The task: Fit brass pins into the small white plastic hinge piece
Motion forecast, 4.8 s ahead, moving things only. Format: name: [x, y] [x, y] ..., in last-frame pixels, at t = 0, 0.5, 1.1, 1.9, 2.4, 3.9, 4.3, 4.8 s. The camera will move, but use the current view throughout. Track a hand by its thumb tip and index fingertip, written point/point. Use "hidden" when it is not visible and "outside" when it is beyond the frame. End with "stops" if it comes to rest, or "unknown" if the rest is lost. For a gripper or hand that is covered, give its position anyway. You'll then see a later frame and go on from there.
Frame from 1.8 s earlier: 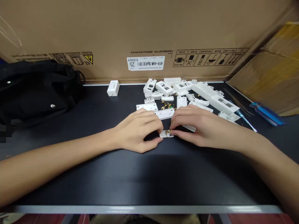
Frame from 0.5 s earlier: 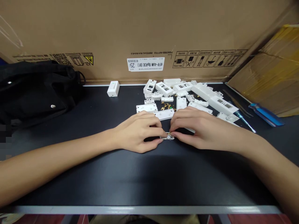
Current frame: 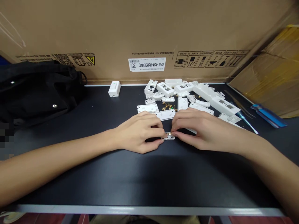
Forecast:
short white plastic plate: [165, 115] [165, 115] [165, 115] [165, 115] [165, 115] [165, 115] [165, 115] [170, 123]
right hand: [175, 132]/[177, 137] [175, 133]/[177, 138] [175, 131]/[174, 135] [176, 132]/[173, 138] [177, 133]/[175, 139] [176, 134]/[177, 141] [178, 128]/[175, 131] [177, 125]/[175, 129]

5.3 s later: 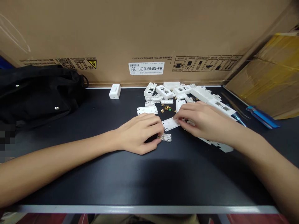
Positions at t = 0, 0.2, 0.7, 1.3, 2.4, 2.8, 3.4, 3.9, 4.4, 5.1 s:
left hand: [159, 139]/[159, 138] [160, 139]/[160, 138] [160, 138]/[159, 136] [161, 124]/[164, 114] [162, 138]/[162, 133] [161, 139]/[162, 136] stops
right hand: [180, 119]/[177, 123] [181, 118]/[179, 122] [182, 118]/[181, 121] [181, 116]/[183, 120] [180, 117]/[175, 120] [179, 117]/[173, 119] [178, 116]/[167, 112] [178, 114]/[169, 113] [182, 113]/[184, 116] [181, 119]/[181, 123]

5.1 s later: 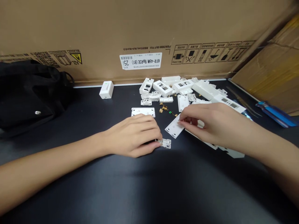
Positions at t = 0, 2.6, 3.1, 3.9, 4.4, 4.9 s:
short white plastic plate: [176, 126] [176, 121] [174, 126] [176, 120] stops
brass pin: [179, 121] [177, 120] [175, 125] [172, 137] [167, 139] [169, 133]
right hand: [183, 121]/[183, 125] [183, 121]/[177, 123] [185, 126]/[178, 131] [179, 134]/[169, 140] [176, 136]/[172, 143] [178, 132]/[171, 135]

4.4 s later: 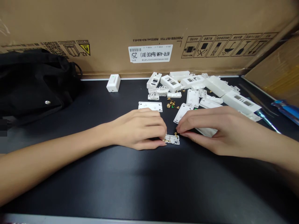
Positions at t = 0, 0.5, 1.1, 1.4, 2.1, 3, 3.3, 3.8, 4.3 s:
brass pin: [176, 133] [177, 128] stops
right hand: [186, 130]/[181, 138] [187, 126]/[179, 130] [178, 105]/[175, 106] [179, 102]/[177, 106] [174, 102]/[163, 102] [180, 100]/[177, 100] [180, 104]/[178, 108] [178, 104]/[173, 105] [175, 105]/[174, 106]

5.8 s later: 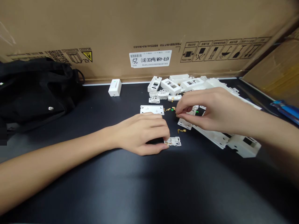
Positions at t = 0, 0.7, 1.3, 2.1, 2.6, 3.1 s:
brass pin: [177, 116] [178, 138] [174, 138] [175, 139] [175, 138] [177, 138]
left hand: [168, 147]/[164, 142] [168, 148]/[164, 142] [168, 148]/[164, 141] [169, 149]/[166, 141] [170, 148]/[169, 141] [169, 146]/[172, 142]
right hand: [183, 114]/[182, 119] [188, 136]/[186, 143] [183, 136]/[185, 144] [187, 138]/[182, 146] [188, 138]/[188, 146] [189, 135]/[189, 145]

